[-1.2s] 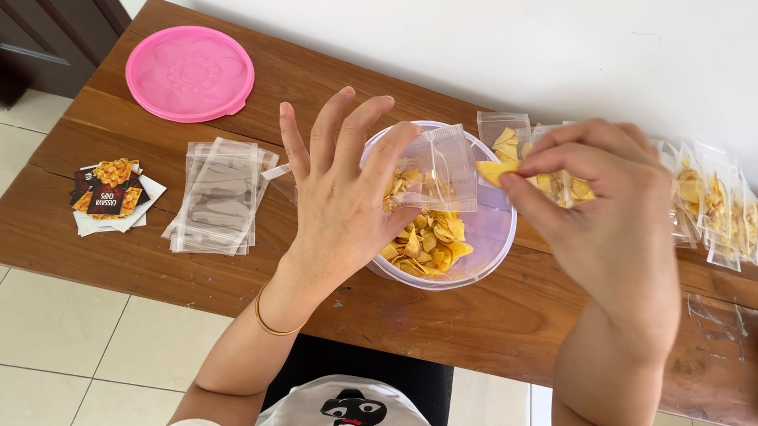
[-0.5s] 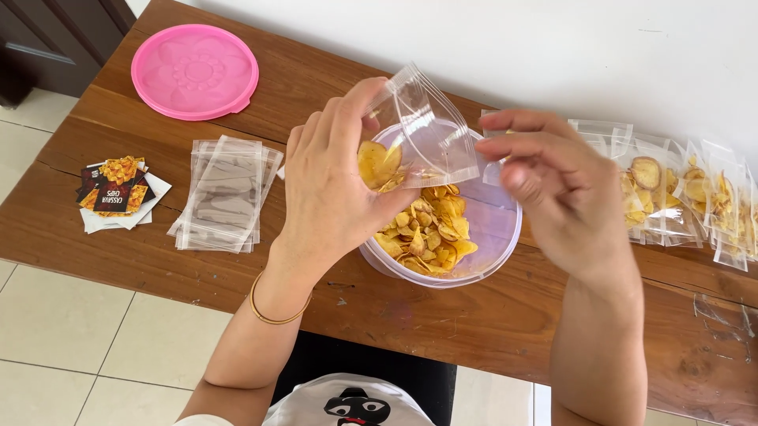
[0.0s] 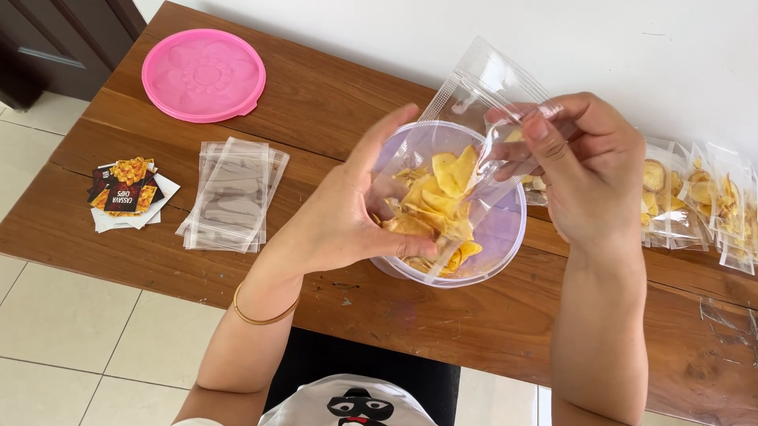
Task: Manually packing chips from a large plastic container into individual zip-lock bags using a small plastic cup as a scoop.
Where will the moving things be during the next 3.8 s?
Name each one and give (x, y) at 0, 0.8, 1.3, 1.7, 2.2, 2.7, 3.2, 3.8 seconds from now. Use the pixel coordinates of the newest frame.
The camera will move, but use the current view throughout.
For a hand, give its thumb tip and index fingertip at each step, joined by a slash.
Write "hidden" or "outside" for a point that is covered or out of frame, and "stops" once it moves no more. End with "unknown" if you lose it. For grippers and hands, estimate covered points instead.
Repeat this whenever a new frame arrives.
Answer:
clear zip-lock bag with chips: (456, 163) (437, 133) (463, 166) (465, 162) (459, 177) (473, 184) (476, 186) (506, 189)
yellow cassava chip: hidden hidden (557, 124) (517, 147) hidden hidden hidden hidden
left hand: (433, 249)/(414, 109) (422, 219)/(405, 123) (420, 213)/(416, 135) (428, 219)/(427, 142) (450, 131)/(462, 131) (476, 104)/(480, 121) (480, 109)/(480, 138) (519, 131)/(518, 122)
right hand: (531, 120)/(526, 122) (425, 214)/(418, 199) (568, 122)/(585, 119) (536, 178)/(541, 138) (524, 129)/(546, 74) (545, 110)/(521, 115) (539, 105)/(514, 124) (534, 124)/(530, 130)

